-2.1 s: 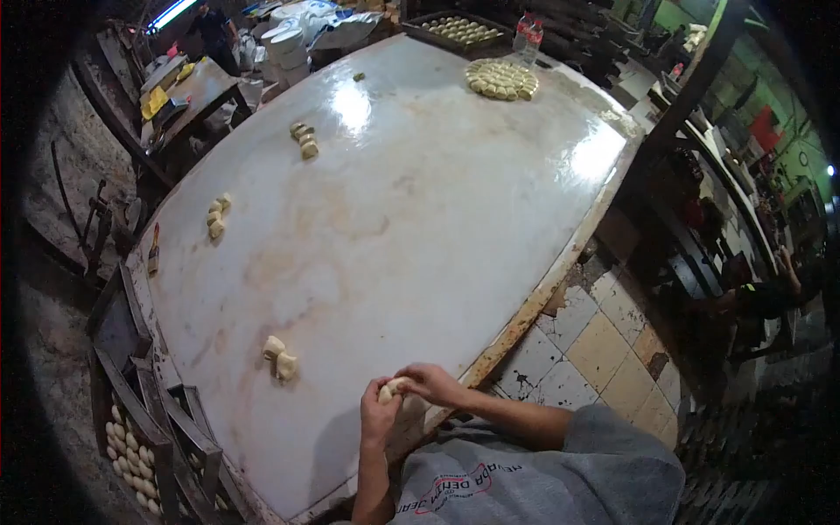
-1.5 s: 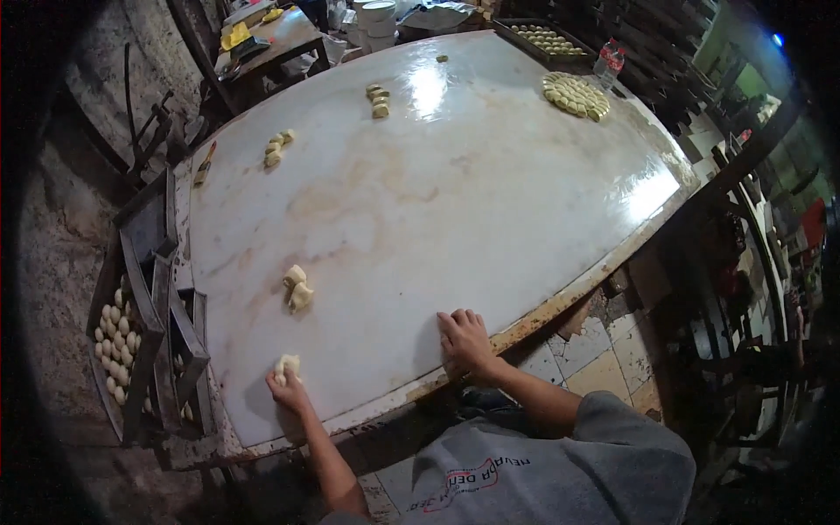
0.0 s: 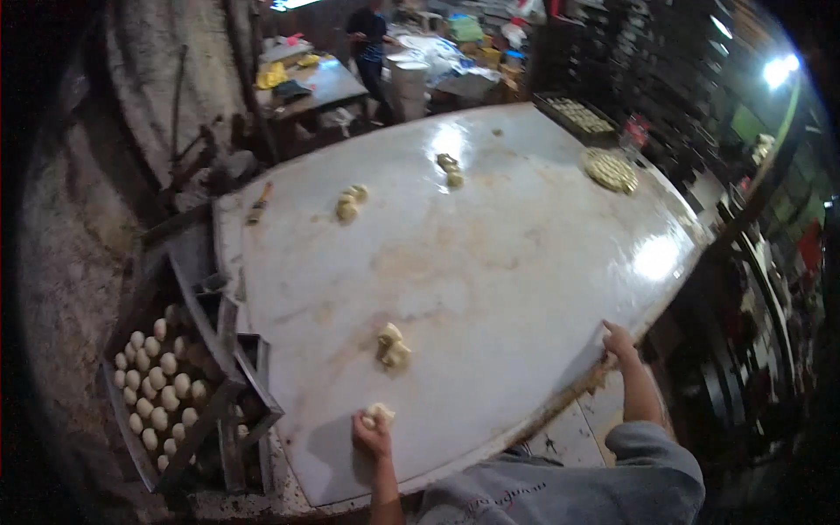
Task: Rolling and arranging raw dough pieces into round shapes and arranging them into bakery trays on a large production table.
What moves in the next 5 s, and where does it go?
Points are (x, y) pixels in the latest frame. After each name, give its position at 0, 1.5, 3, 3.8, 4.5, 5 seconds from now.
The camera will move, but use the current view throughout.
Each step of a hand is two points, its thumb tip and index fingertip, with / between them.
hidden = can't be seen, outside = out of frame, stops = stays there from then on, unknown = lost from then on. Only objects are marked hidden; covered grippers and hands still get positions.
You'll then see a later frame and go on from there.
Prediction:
pale dough piece: (378, 416) (354, 420) (352, 416) (340, 444) (323, 401) (324, 423)
pale dough piece: (613, 341) (588, 322) (588, 304) (484, 402) (481, 342) (515, 344)
left hand: (378, 411)/(365, 413) (347, 413)/(338, 416) (346, 410)/(335, 411) (337, 442)/(326, 431) (333, 394)/(328, 395) (331, 413)/(324, 412)
right hand: (607, 339)/(605, 321) (582, 319)/(573, 297) (583, 304)/(577, 286) (472, 407)/(482, 391) (469, 347)/(475, 339) (508, 341)/(510, 336)

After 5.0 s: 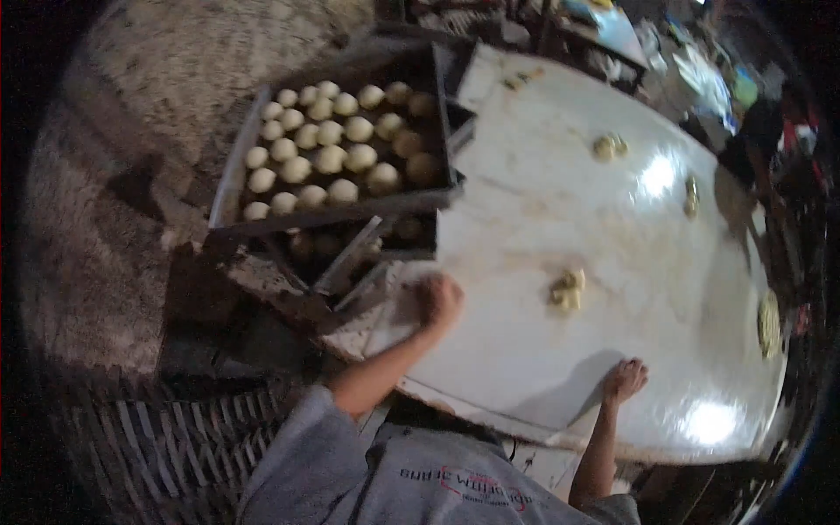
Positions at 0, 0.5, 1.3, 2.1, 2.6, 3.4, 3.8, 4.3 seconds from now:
pale dough piece: (438, 297) (354, 9) hidden hidden hidden hidden hidden hidden
pale dough piece: (623, 377) (550, 356) hidden hidden hidden hidden hidden hidden
pale dough piece: (566, 299) (566, 299) (566, 299) (461, 276) (480, 342) (450, 284) (434, 321) (398, 23)
pale dough piece: (572, 281) (572, 281) hidden (563, 369) (557, 369) (618, 356) (611, 369) (531, 368)
left hand: (453, 294)/(447, 288) (359, 24)/(359, 2) (382, 355)/(393, 353) (469, 283)/(468, 275) (495, 343)/(491, 339) (459, 282)/(454, 281) (445, 332)/(445, 327) (398, 31)/(392, 17)
right hand: (622, 369)/(626, 367) (563, 359)/(565, 339) (552, 201)/(551, 203) (549, 377)/(563, 367) (554, 360)/(560, 357) (609, 350)/(615, 348) (606, 364)/(613, 359) (546, 367)/(546, 356)

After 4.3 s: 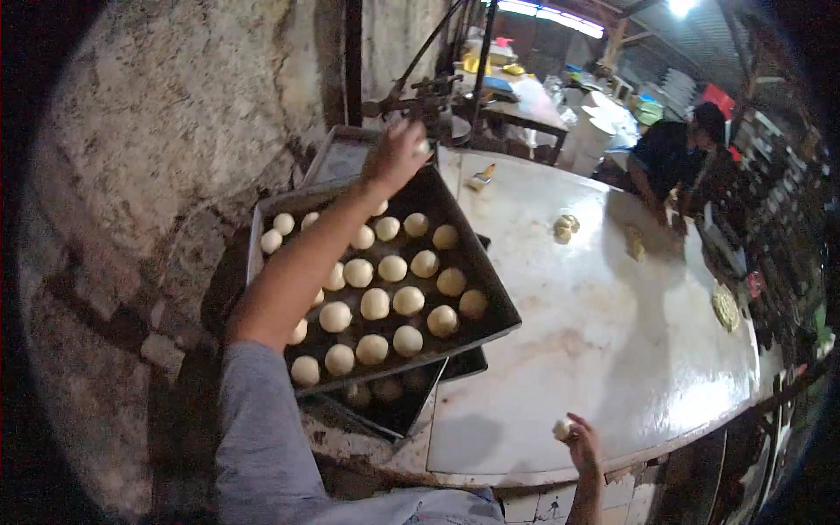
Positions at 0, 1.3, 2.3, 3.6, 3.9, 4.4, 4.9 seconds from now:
pale dough piece: (562, 234) (562, 234) (547, 314) hidden (507, 428) (525, 442) (407, 228)
pale dough piece: hidden (654, 416) (647, 401) (623, 398) (601, 432) (621, 401) (587, 416)
left hand: (427, 160)/(420, 142) (558, 373)/(549, 348) (536, 317)/(533, 303) (492, 376)/(486, 374) (496, 421)/(493, 418) (516, 445)/(520, 432) (408, 232)/(409, 215)
right hand: (576, 424)/(571, 415) (651, 412)/(652, 411) (644, 395)/(648, 394) (613, 391)/(617, 390) (594, 425)/(595, 425) (611, 400)/(617, 393) (597, 415)/(595, 398)

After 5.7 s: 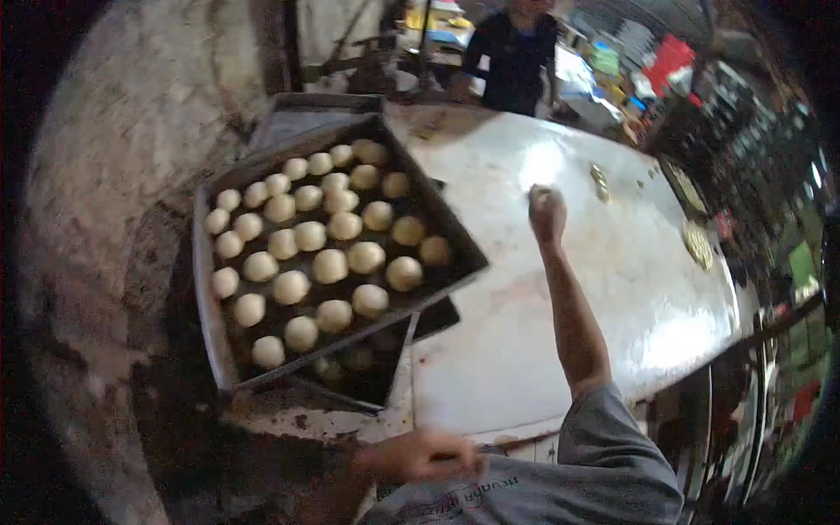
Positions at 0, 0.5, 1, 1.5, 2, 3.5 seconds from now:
pale dough piece: (538, 206) (538, 206) (590, 269) (488, 390) (464, 360) (335, 410)
pale dough piece: (541, 198) (616, 353) (609, 316) (556, 311) (594, 320) (601, 355)
left hand: (462, 462)/(465, 457) (511, 222)/(496, 221) (552, 283)/(548, 272) (486, 385)/(476, 376) (462, 347)/(458, 345) (359, 419)/(361, 388)
right hand: (523, 197)/(531, 194) (622, 332)/(626, 329) (601, 290)/(601, 291) (564, 309)/(569, 305) (595, 317)/(600, 315) (589, 348)/(587, 340)

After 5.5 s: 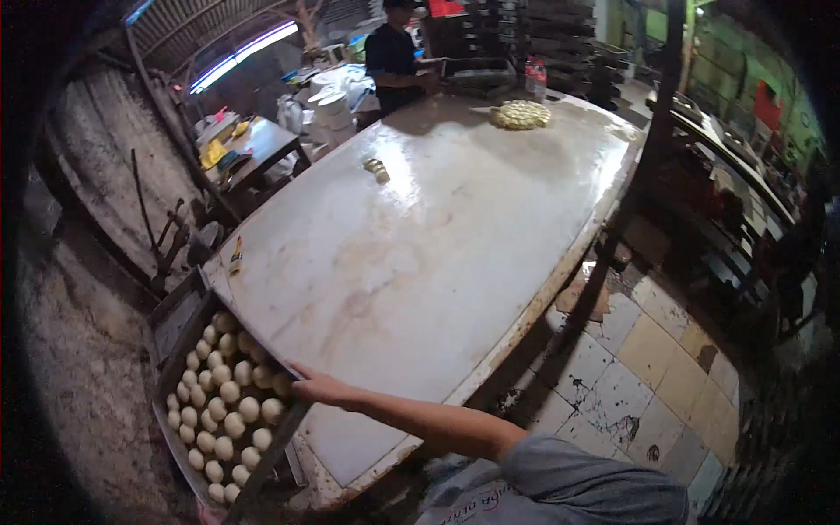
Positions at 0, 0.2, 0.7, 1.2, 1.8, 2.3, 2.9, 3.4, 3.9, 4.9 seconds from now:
metal tray of dough balls: (226, 407) (298, 389) (422, 346) (364, 337) stops
pale dough piece: (383, 177) (383, 177) (383, 177) (383, 177) (383, 177) (430, 199) (515, 297) (530, 272) (518, 275) (390, 389)
pale dough piece: hidden hidden hidden (388, 163) (388, 163) (434, 184) (584, 215) (568, 212) (562, 198) (442, 334)
left hand: (202, 484)/(199, 474) (252, 489)/(232, 465) (358, 432)/(346, 410) (447, 329)/(444, 314) (464, 284)/(462, 292) (458, 287)/(454, 290) (512, 294)/(501, 294) (524, 271)/(524, 272) (513, 276)/(513, 278) (411, 384)/(406, 384)
right hand: (298, 388)/(288, 361) (413, 391)/(397, 369) (534, 366)/(523, 340) (473, 263)/(472, 257) (393, 172)/(399, 171) (432, 191)/(433, 189) (580, 214)/(574, 207) (560, 218)/(559, 213) (555, 202)/(553, 200) (449, 330)/(431, 325)

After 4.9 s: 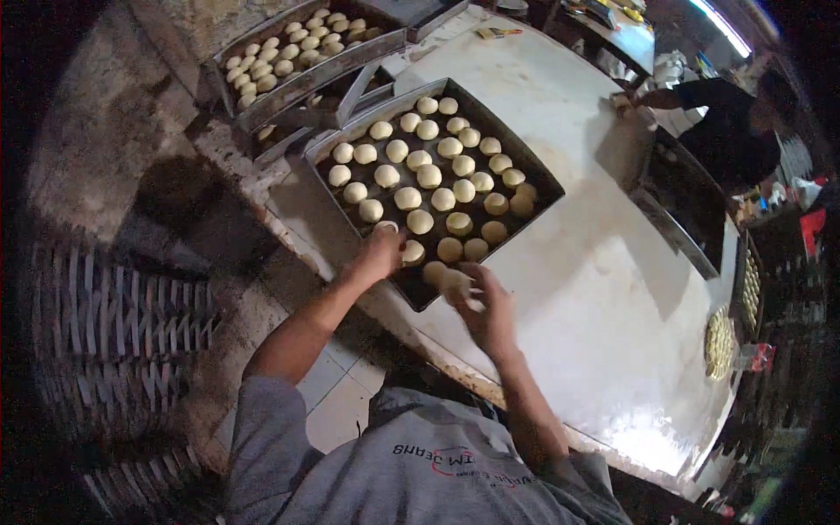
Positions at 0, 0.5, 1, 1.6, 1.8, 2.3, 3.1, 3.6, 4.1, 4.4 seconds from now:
pale dough piece: (455, 283) (388, 287) hidden hidden hidden hidden hidden hidden hidden hidden
pale dough piece: hidden hidden (706, 366) (629, 379) (606, 391) (565, 358) (572, 390) (570, 368) (628, 173) (649, 171)
pale dough piece: hidden hidden hidden (630, 378) (602, 386) (636, 412) (622, 405) (634, 404) (589, 390) (722, 225)
left hand: (398, 252)/(398, 246) (377, 254)/(371, 250) (576, 370)/(587, 345) (612, 369)/(611, 360) (604, 382)/(599, 374) (558, 349)/(554, 334) (551, 374)/(552, 373) (534, 368)/(540, 352) (625, 172)/(621, 158) (580, 310)/(581, 288)
right hand: (463, 291)/(466, 268) (465, 326)/(474, 311) (693, 378)/(690, 382) (642, 377)/(642, 370) (607, 390)/(605, 380) (630, 397)/(641, 394) (622, 400)/(627, 398) (632, 400)/(639, 395) (601, 392)/(598, 380) (719, 227)/(726, 224)

